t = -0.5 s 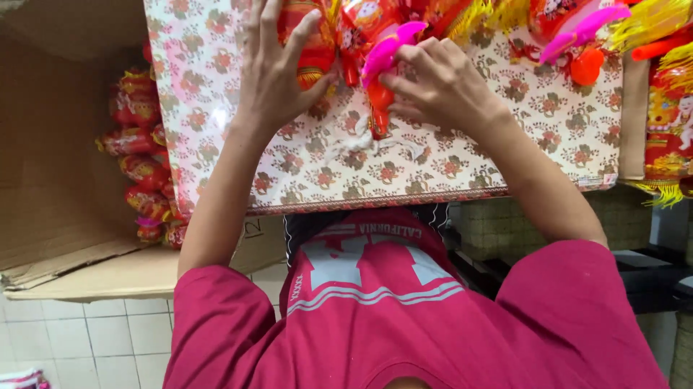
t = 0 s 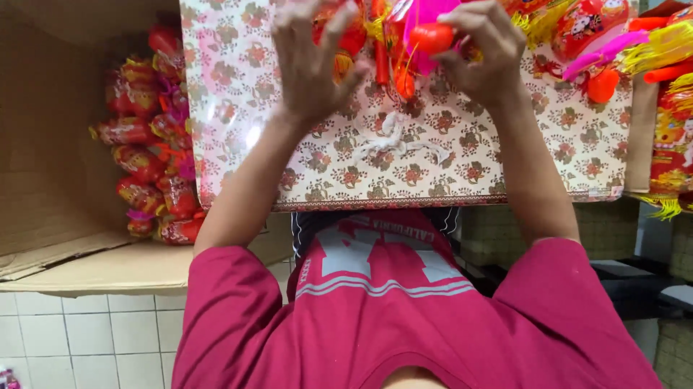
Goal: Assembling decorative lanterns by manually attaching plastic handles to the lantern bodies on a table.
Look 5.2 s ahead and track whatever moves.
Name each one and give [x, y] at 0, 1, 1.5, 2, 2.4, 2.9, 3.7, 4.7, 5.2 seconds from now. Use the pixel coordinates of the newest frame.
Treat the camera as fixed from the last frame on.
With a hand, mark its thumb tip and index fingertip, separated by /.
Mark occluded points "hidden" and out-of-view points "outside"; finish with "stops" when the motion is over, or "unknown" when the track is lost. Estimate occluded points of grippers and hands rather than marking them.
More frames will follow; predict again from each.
orange plastic handle tube: [404, 82] [372, 68] [378, 86] [383, 74] [380, 94] [380, 99] [381, 102] [382, 97] [377, 99]
orange handle cap: hidden [396, 44] [402, 76] [411, 70] [411, 89] [404, 96] [409, 97] [407, 94] [399, 95]
pink plastic ornament with red heart: [429, 32] [424, 52] [412, 59] [429, 70] [420, 53] stops
red lantern with yellow fringe: [338, 30] [324, 40] stops
left hand: [377, 58]/[354, 10] [381, 75]/[373, 70] [386, 94]/[376, 73] [381, 75]/[382, 57] [390, 90]/[391, 80] [387, 108]/[385, 86] [400, 123]/[385, 92] [393, 106]/[387, 89] [390, 106]/[382, 87]
right hand: [431, 42]/[446, 20] [403, 61]/[419, 36] [399, 78]/[409, 40] [427, 61]/[428, 57] [400, 102]/[411, 84] [392, 103]/[405, 86] [403, 107]/[406, 87] [396, 97]/[401, 85] [390, 99]/[395, 83]

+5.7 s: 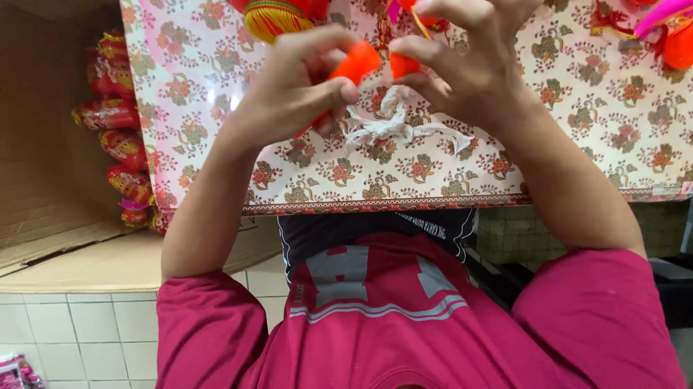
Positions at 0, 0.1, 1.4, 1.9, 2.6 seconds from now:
orange plastic handle tube: [344, 78] [338, 74] [378, 80] [388, 89] [381, 90]
orange handle cap: [404, 64] [399, 68] [403, 79] stops
blue and white battery: hidden hidden [473, 4] [406, 86] hidden
left hand: [366, 83]/[372, 75] [365, 73]/[367, 64] [388, 85]/[392, 69] [400, 94]/[402, 77] [397, 93]/[393, 87]
right hand: [385, 71]/[402, 47] [385, 63]/[400, 50] [485, 9]/[501, 4] [401, 100]/[410, 85] [480, 27]/[486, 21]

